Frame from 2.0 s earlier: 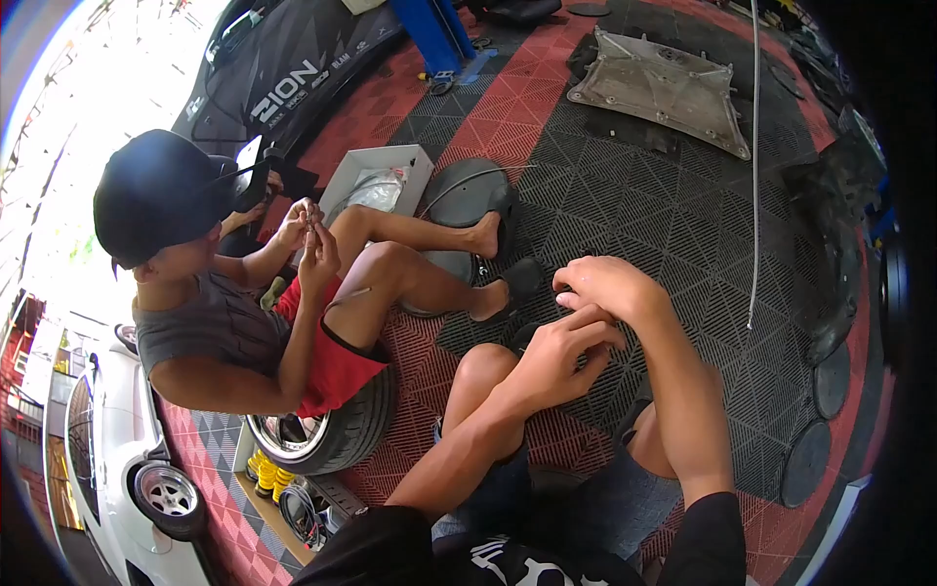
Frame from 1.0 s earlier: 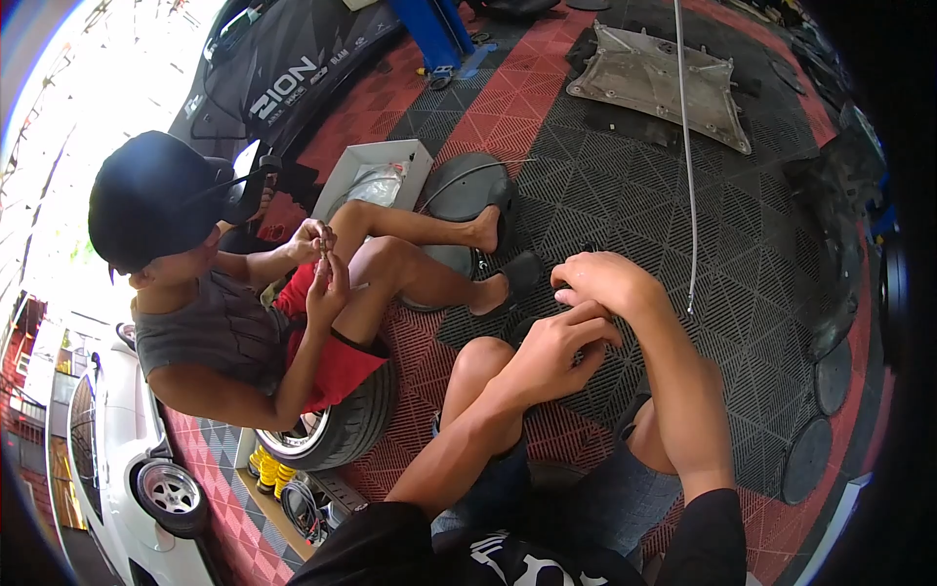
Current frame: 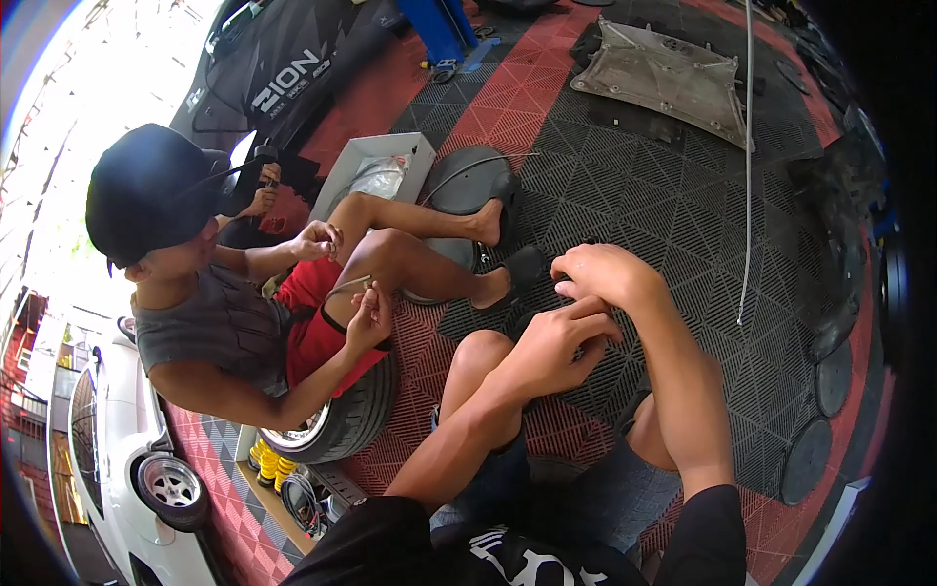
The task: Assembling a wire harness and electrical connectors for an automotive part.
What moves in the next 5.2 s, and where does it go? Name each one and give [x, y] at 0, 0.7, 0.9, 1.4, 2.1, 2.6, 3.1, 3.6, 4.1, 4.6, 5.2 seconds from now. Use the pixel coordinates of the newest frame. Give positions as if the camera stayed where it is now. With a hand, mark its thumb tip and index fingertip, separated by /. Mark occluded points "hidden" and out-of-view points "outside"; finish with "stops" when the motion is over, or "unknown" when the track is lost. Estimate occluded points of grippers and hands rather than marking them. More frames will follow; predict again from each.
left hand: [596, 344]/[614, 336] [595, 347]/[612, 339] [593, 343]/[611, 336] [595, 346]/[612, 338] [594, 348]/[611, 338] [594, 349]/[611, 339] [592, 351]/[608, 342] [594, 348]/[609, 339] [606, 353]/[618, 345] [618, 375]/[634, 369] [645, 380]/[663, 370]
right hand: [564, 288]/[564, 276] [561, 292]/[564, 281] [559, 288]/[562, 278] [561, 289]/[563, 277] [562, 287]/[563, 278] [562, 290]/[562, 279] [560, 290]/[561, 279] [560, 291]/[562, 279] [574, 295]/[576, 283] [605, 308]/[603, 290] [627, 310]/[621, 287]

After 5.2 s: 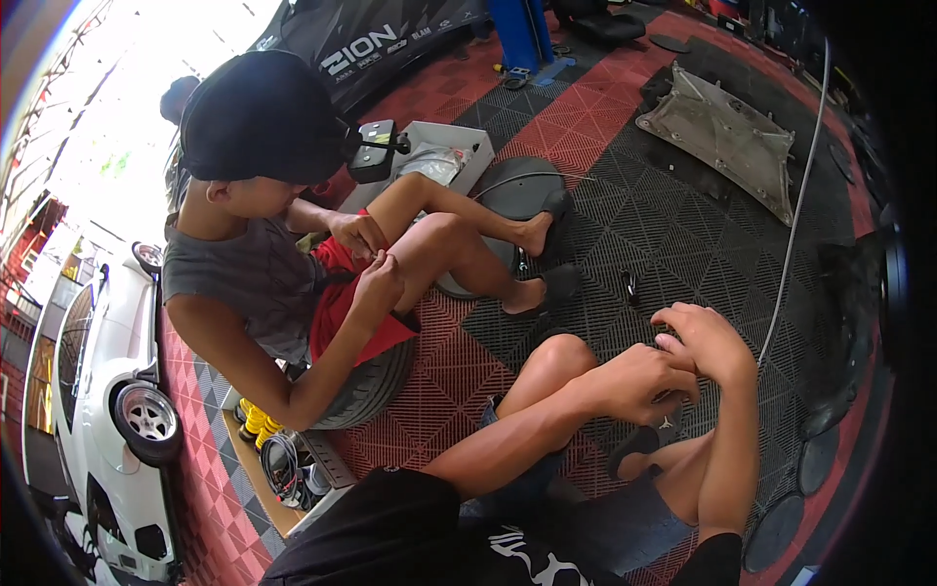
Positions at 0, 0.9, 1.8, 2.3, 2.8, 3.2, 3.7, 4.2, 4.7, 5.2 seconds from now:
left hand: [668, 406]/[686, 400] [662, 403]/[684, 398] [495, 278]/[481, 287] [627, 360]/[621, 346] [596, 341]/[589, 324] [408, 242]/[414, 231] [400, 241]/[405, 229] [411, 239]/[417, 228] [403, 246]/[409, 234] [400, 247]/[406, 236]
right hand: [663, 340]/[661, 318] [661, 339]/[661, 319] [785, 425]/[795, 435] [648, 367]/[657, 355] [664, 372]/[671, 365] [687, 384]/[693, 382] [676, 382]/[684, 380] [682, 390]/[693, 391] [673, 392]/[684, 391] [668, 393]/[679, 391]

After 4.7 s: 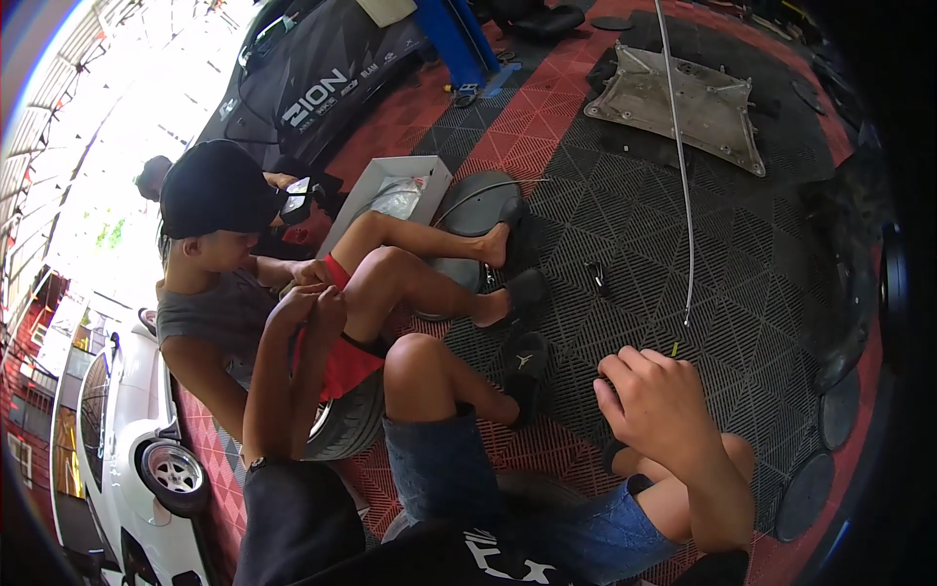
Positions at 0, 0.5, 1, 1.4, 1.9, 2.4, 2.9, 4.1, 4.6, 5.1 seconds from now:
left hand: [347, 284]/[351, 272] [346, 285]/[351, 274] [622, 400]/[621, 391] [640, 428]/[646, 417] [649, 432]/[650, 423] [642, 443]/[636, 433] [642, 438]/[634, 426] [368, 335]/[367, 324] [621, 446]/[622, 434] [644, 475]/[642, 466]
right hand: [600, 382]/[617, 379] [599, 383]/[615, 380] [662, 351]/[666, 338] [684, 305]/[687, 297] [670, 296]/[675, 287] [678, 298]/[680, 290] [657, 302]/[660, 291] [360, 294]/[337, 288] [406, 304]/[392, 298] [567, 360]/[558, 349]

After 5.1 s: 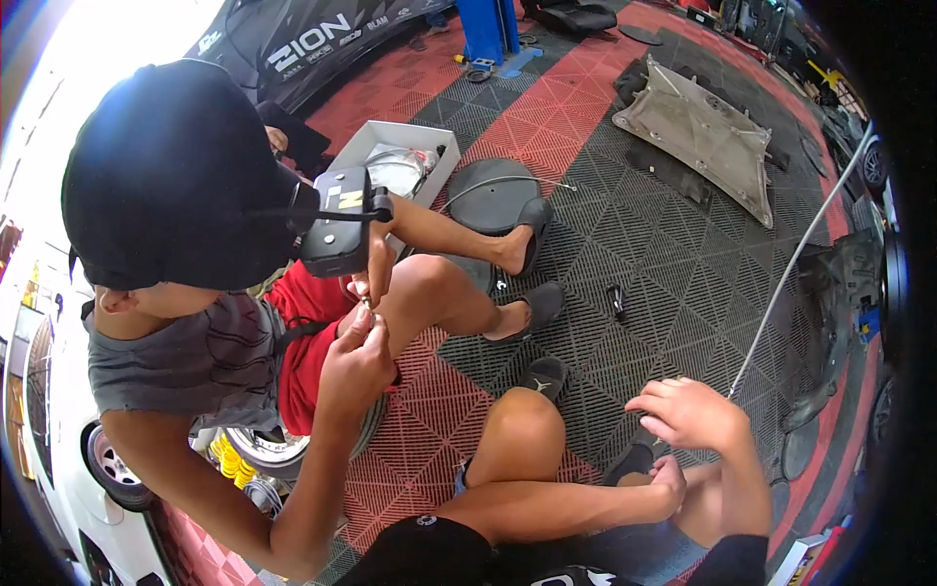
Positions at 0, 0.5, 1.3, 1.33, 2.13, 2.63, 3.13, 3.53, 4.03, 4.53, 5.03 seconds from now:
braided steel hose: [457, 195] [457, 195] [457, 195] [457, 195] [457, 195] [457, 195] [457, 195] [457, 195] [460, 195] [487, 190] [452, 233]
small metal hose fitting: [365, 302] [365, 302] [365, 302] [365, 302] hidden hidden hidden hidden [459, 318] [613, 288] [704, 314]
left hand: [660, 507]/[656, 498] [639, 502]/[642, 486] [637, 504]/[640, 489] [638, 504]/[643, 487] [643, 381]/[655, 357] [380, 302]/[395, 281] [370, 316]/[392, 303] [381, 313]/[395, 300] [448, 314]/[463, 299] [539, 295]/[548, 283] [665, 302]/[669, 287]
right hand: [643, 422]/[631, 408] [654, 434]/[649, 410] [663, 437]/[656, 407] unknown

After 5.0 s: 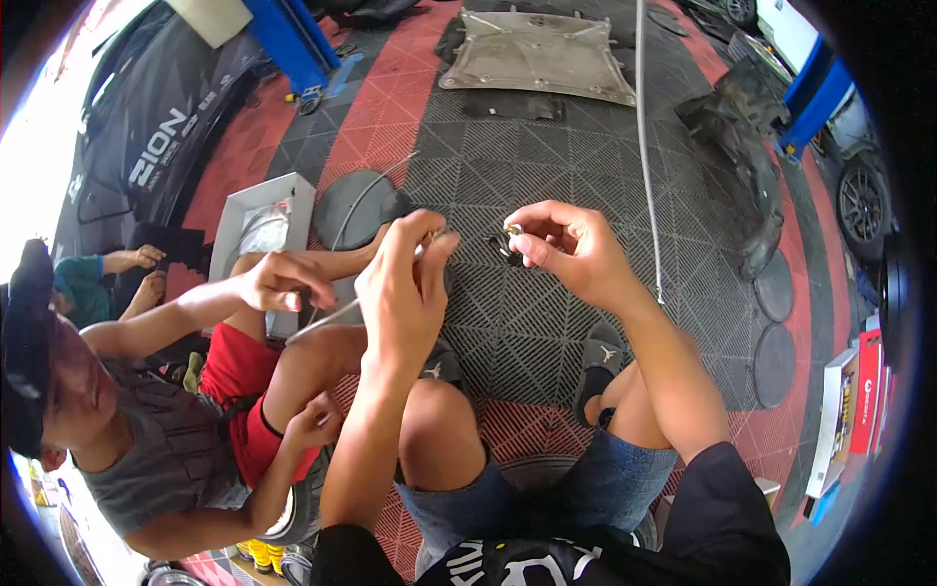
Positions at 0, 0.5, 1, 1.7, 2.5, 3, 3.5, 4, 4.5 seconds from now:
braided steel hose: [329, 264] [337, 300] [336, 303] [345, 317] stops
small metal hose fitting: [514, 230] [528, 279] [518, 285] [516, 292] [520, 300] [518, 305] stops
left hand: [452, 243]/[442, 230] [489, 296]/[487, 278] [501, 309]/[492, 289] [492, 310]/[492, 294] [499, 313]/[501, 298] [488, 319]/[497, 303] [511, 324]/[502, 303] [505, 321]/[500, 303] [504, 325]/[496, 312]
right hand: [519, 240]/[512, 227] [536, 283]/[533, 269] [533, 286]/[528, 274] [547, 289]/[530, 280] [538, 300]/[540, 294] stops

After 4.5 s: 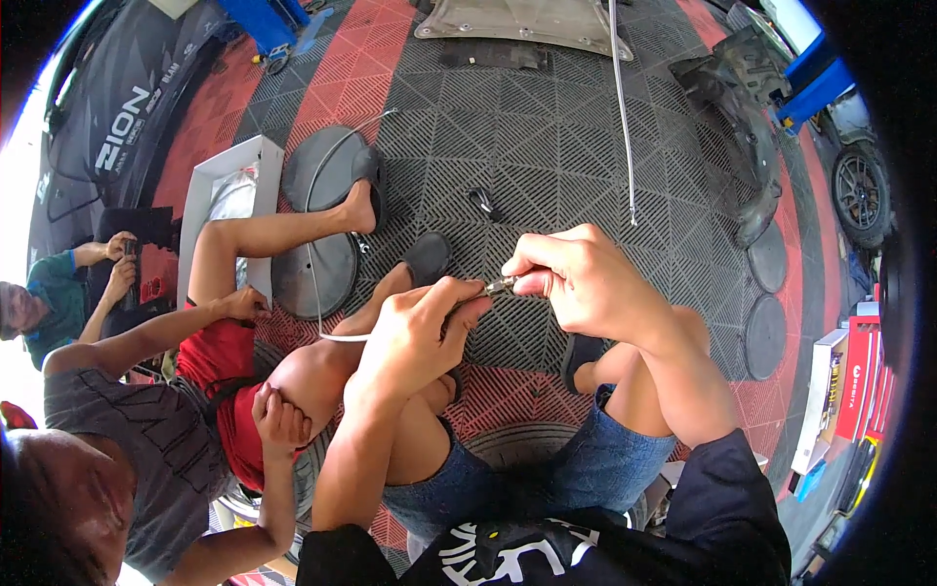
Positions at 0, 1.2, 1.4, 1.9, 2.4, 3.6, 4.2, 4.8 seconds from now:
braided steel hose: [316, 290] [312, 295] [313, 295] [310, 303] [318, 307] [300, 313] [290, 307] [278, 302]
small metal hose fitting: [502, 286] [511, 278] [514, 282] [501, 298] [502, 298] [429, 297] [423, 303] [427, 290]
left hand: [483, 304]/[473, 289] [472, 301]/[473, 287] [479, 307]/[472, 294] [477, 314]/[470, 304] [464, 314]/[468, 313] [408, 310]/[402, 298] [405, 317]/[395, 307] [403, 308]/[396, 293]
right hand: [526, 276]/[525, 273] [533, 274]/[501, 257] [543, 274]/[510, 260] [534, 302]/[515, 278] [528, 307]/[509, 288] [446, 289]/[461, 308] [430, 294]/[441, 305] [417, 268]/[442, 310]

